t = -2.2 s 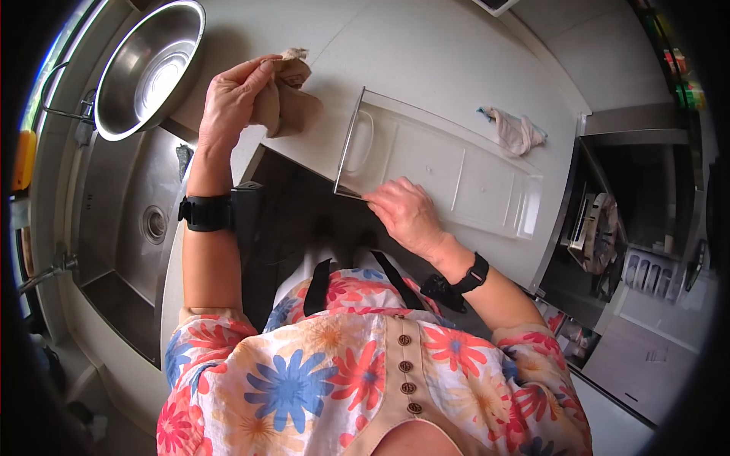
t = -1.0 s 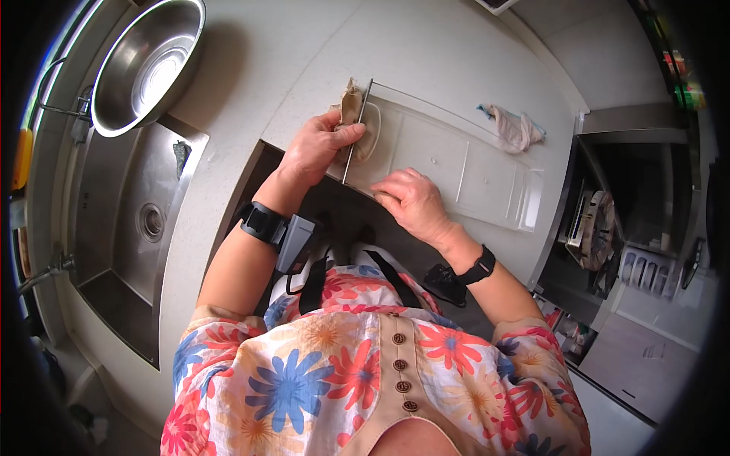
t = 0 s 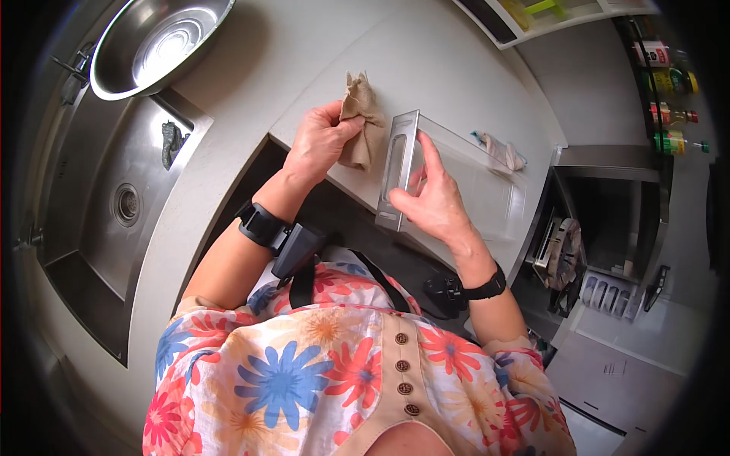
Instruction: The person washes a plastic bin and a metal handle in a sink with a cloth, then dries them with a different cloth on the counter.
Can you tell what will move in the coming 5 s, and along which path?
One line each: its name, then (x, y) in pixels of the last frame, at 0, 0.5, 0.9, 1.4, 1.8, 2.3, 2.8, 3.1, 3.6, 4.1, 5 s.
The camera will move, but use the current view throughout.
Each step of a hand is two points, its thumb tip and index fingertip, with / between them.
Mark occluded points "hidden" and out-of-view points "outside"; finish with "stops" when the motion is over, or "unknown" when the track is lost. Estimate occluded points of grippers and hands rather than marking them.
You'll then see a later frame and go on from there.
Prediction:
clear plastic bin with metal handle: (454, 180) (471, 181) (475, 152) (477, 160) (485, 176) (487, 172) (488, 172) (490, 167) (489, 164) (491, 162) (491, 171)
beige cloth: (360, 122) (441, 87) (440, 126) (433, 149) (420, 105) (445, 114) (431, 173) (441, 189) (440, 184) (449, 180) (450, 125)
left hand: (370, 124)/(377, 120) (454, 114)/(457, 122) (448, 140)/(458, 153) (439, 145)/(452, 144) (479, 152)/(480, 137) (472, 146)/(466, 132) (467, 174)/(466, 174) (457, 200)/(455, 188) (460, 200)/(461, 184) (473, 196)/(470, 183) (461, 136)/(465, 128)
right hand: (400, 194)/(423, 138) (452, 196)/(467, 139) (470, 156)/(491, 113) (480, 167)/(499, 121) (468, 188)/(485, 140) (467, 187)/(483, 142) (468, 180)/(482, 139) (476, 173)/(491, 136) (479, 170)/(490, 135) (482, 166)/(492, 133) (471, 178)/(484, 142)

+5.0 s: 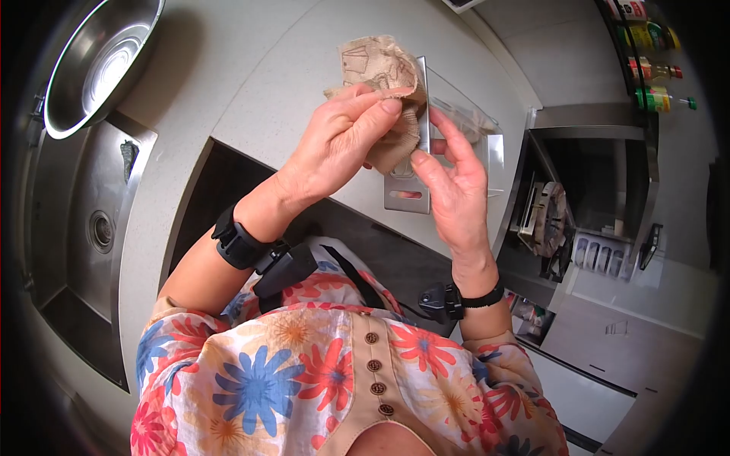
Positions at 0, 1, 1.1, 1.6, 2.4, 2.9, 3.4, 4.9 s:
clear plastic bin with metal handle: (443, 142) (456, 175) (459, 185) (474, 202) (496, 171) (469, 173) (468, 166) (460, 164)
beige cloth: (384, 97) (367, 122) (379, 114) (455, 99) (444, 99) (498, 133) (463, 141) (450, 142)
white cloth with blue trim: (465, 121) (465, 121) (465, 121) (479, 129) (378, 14) stops
left hand: (397, 107)/(405, 97) (390, 96)/(388, 108) (397, 92)/(395, 97) (458, 117)/(475, 115) (468, 65)/(454, 51) (418, 170)/(422, 138) (398, 163)/(415, 146) (400, 161)/(400, 177)
right hand: (419, 154)/(432, 110) (399, 223)/(408, 178) (403, 242)/(410, 201) (425, 284)/(423, 257) (464, 214)/(465, 189) (490, 156)/(503, 132) (439, 165)/(438, 142) (430, 168)/(424, 150)

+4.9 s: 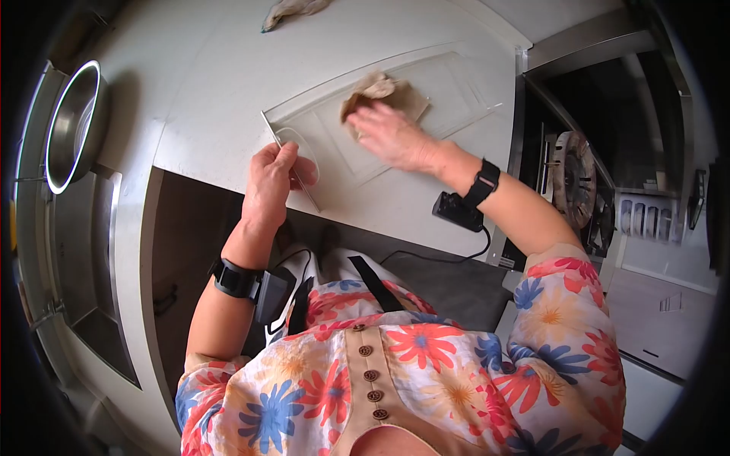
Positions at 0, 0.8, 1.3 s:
clear plastic bin with metal handle: (382, 123) (390, 127) (399, 128)
beige cloth: (383, 103) (495, 138) (389, 153)
left hand: (293, 141)/(304, 158) (279, 106)/(283, 129) (278, 105)/(282, 130)
right hand: (363, 139)/(354, 121) (472, 167)/(461, 159) (361, 190)/(360, 167)

